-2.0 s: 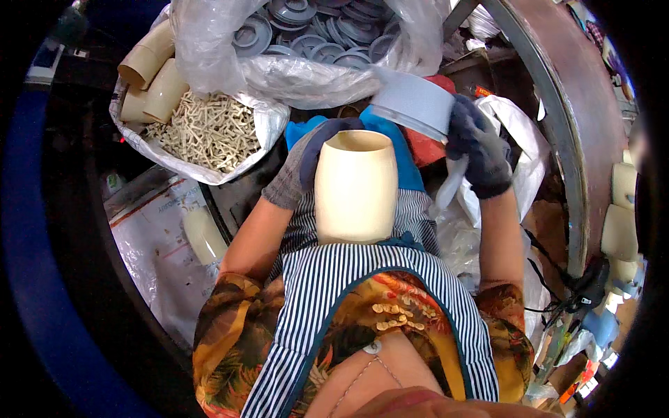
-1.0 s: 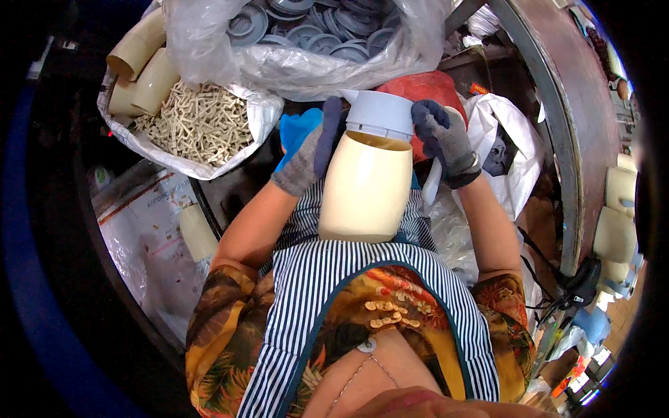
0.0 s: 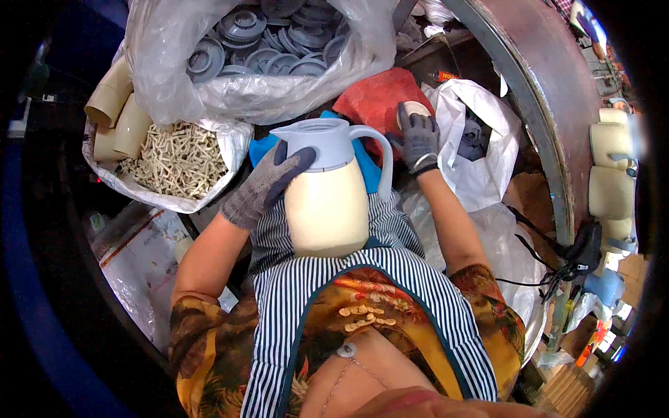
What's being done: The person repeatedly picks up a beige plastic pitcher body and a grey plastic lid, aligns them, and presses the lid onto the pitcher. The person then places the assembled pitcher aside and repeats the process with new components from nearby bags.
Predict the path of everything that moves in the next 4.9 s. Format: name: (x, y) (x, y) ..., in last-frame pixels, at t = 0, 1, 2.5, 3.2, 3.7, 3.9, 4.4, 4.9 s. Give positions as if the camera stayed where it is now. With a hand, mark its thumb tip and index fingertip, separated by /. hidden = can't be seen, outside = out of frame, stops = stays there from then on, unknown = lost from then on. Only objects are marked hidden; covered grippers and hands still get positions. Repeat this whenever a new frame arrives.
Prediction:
beige plastic pitcher body: (326, 207) (389, 114) (229, 140) (274, 176) (289, 178) (297, 199) (298, 188) (293, 208)
grey pitcher top with handle: (319, 142) (406, 73) (181, 190) (207, 214) (198, 223) (240, 253) (206, 240) (207, 223)
round grey base lid: hidden hidden (345, 138) (342, 142) (373, 140) (374, 141) (377, 144) (377, 189)
beige ring-shaped tapping tool: (415, 113) (480, 6) (411, 120) stops
left hand: (313, 150)/(313, 130) (405, 109)/(384, 51) (174, 185)/(171, 176) (230, 212)/(194, 187) (175, 215)/(187, 192) (263, 279)/(266, 257) (198, 257)/(190, 216) (179, 207)/(189, 186)
right hand: (391, 132)/(405, 103) (468, 2)/outside (352, 175)/(340, 137) (356, 153)/(351, 118) (347, 156)/(334, 142) (336, 163)/(320, 164) (369, 145)/(355, 113) (369, 187)/(367, 150)

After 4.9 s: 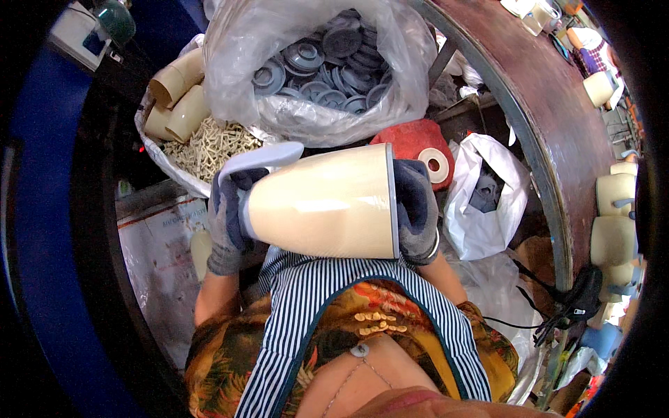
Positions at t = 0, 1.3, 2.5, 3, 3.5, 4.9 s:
beige plastic pitcher body: (322, 203) (336, 201) (319, 186) (310, 180) (337, 193) (589, 76)
grey pitcher top with handle: (244, 201) (268, 211) (253, 190) (242, 184) (252, 189) hidden
round grey base lid: (393, 201) (397, 195) (374, 184) (367, 178) (405, 191) hidden
left hand: (226, 178)/(238, 168) (279, 214)/(275, 189) (235, 170)/(253, 166) (229, 157)/(254, 162) (249, 195)/(255, 162) (228, 175)/(222, 155)
right hand: (387, 199)/(391, 167) (378, 174)/(369, 162) (398, 181)/(402, 151) (488, 147)/(457, 113) (426, 151)/(412, 131) (482, 101)/(498, 75)

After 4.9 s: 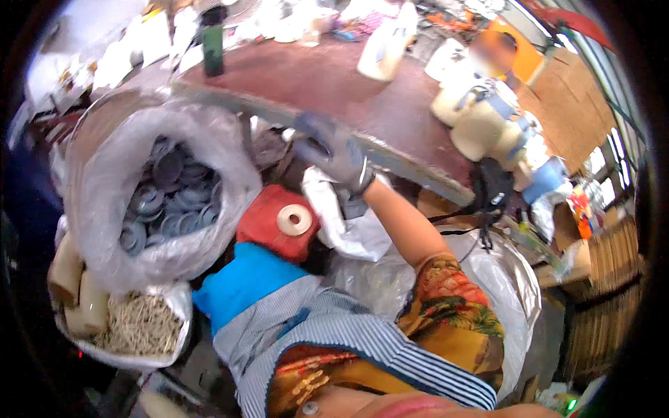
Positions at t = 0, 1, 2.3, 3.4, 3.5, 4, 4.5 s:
beige plastic pitcher body: (162, 405) (245, 303) (212, 331) (246, 325) (246, 324) (250, 318) (270, 312)
grey pitcher top with handle: hidden hidden hidden (401, 247) (369, 217) (370, 220) (245, 249)
left hand: (159, 330)/(144, 315) (278, 326)/(260, 302) (171, 290)/(196, 275) (193, 293)/(214, 278) (191, 294)/(212, 278) (204, 290)/(215, 274) (244, 293)/(234, 269)
right hand: (303, 149)/(305, 119) (268, 333)/(239, 272) (345, 266)/(347, 251) (397, 258)/(412, 245) (370, 237)/(389, 217) (376, 237)/(380, 227) (269, 233)/(264, 230)

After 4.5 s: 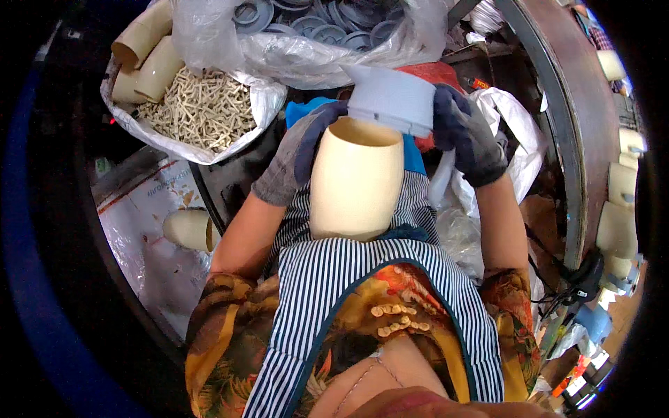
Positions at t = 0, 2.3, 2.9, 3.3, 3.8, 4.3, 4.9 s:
beige ring-shaped tapping tool: hidden (467, 119) (519, 80) (537, 71) (449, 111) stops
beige plastic pitcher body: (356, 180) (435, 92) (451, 107) (444, 103) (361, 27) (261, 79) (298, 89)
grey pitcher top with handle: (391, 99) (445, 21) (477, 73) (475, 68) (300, 12) (198, 103) (229, 138)
left hand: (348, 143)/(353, 110) (388, 50)/(359, 9) (457, 112)/(456, 53) (451, 100)/(444, 42) (309, 51)/(292, 17) (194, 127)/(184, 117) (198, 125)/(212, 108)
right hand: (438, 105)/(426, 96) (465, 121)/(476, 105) (545, 60)/(543, 47) (562, 70)/(558, 55) (434, 126)/(443, 102) (355, 52)/(352, 45) (415, 167)/(423, 130)

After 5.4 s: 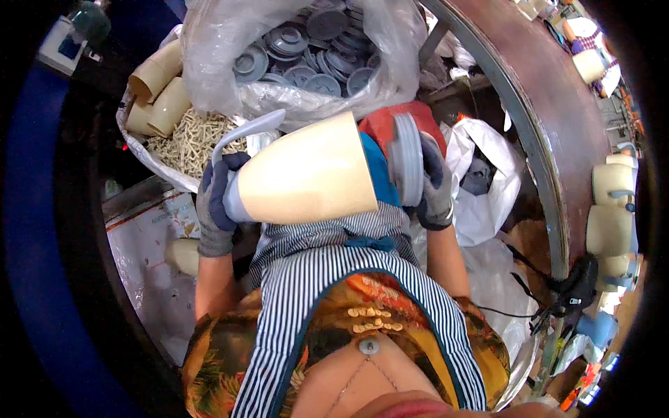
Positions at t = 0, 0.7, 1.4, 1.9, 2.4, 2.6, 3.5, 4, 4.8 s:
beige plastic pitcher body: (307, 170) (347, 175) (579, 161) (588, 80) hidden hidden hidden hidden hidden
grey pitcher top with handle: (232, 188) (274, 171) (636, 166) hidden hidden hidden hidden hidden hidden
round grey base lid: (407, 159) (412, 175) hidden hidden hidden hidden hidden hidden hidden
beige plastic pitcher body: (183, 256) (183, 256) (183, 256) (187, 255) (276, 178) (319, 164) (328, 173) (355, 164) (320, 204)
left hand: (217, 164)/(237, 159) (275, 193)/(270, 165) (158, 206)/(150, 195) (201, 260)/(187, 255) (278, 243)/(230, 179) (321, 220)/(310, 175) (320, 218)/(323, 170) (310, 148)/(306, 108) (277, 128)/(296, 119)
right hand: (408, 167)/(412, 135) (383, 180)/(379, 158) (626, 226)/(624, 203) (452, 111)/(461, 84) (297, 219)/(307, 114) (324, 212)/(354, 133) (323, 225)/(351, 148) (315, 205)/(365, 145) (448, 301)/(453, 301)

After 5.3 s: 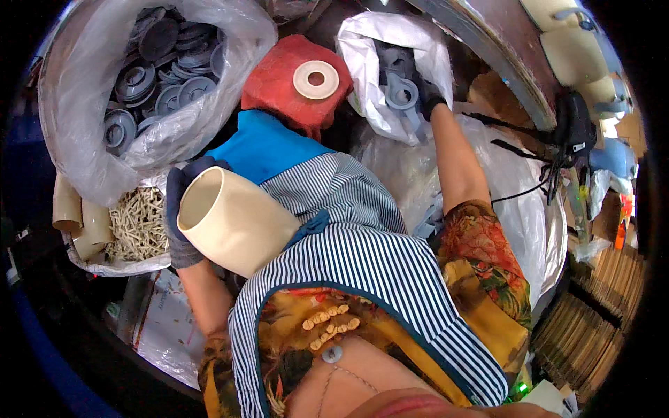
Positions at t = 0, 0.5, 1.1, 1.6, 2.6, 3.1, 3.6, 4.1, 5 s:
beige ring-shaped tapping tool: (316, 79) (316, 79) (316, 79) (316, 79) (295, 81) (384, 59) outside (356, 53) (299, 90)
beige plastic pitcher body: (236, 220) (229, 218) (250, 209) (254, 207) (246, 226) (275, 95) (288, 94) (268, 64) (140, 199)
grey pitcher top with handle: (401, 94) (403, 94) (202, 141) (208, 144) (201, 178) (269, 44) (280, 43) (270, 26) (145, 252)
left hand: (170, 175)/(207, 163) (183, 186)/(198, 163) (204, 179)/(192, 153) (168, 173)/(209, 144) (197, 199)/(201, 169) (288, 82)/(240, 27) (292, 77)/(249, 30) (332, 15)/(297, 4) (138, 257)/(129, 253)
right hand: (413, 73)/(412, 82) (394, 123)/(404, 107) (248, 93)/(251, 123) (244, 106)/(247, 127) (294, 93)/(295, 60) (375, 52)/(383, 27) outside (349, 47)/(361, 27) (207, 44)/(200, 26)

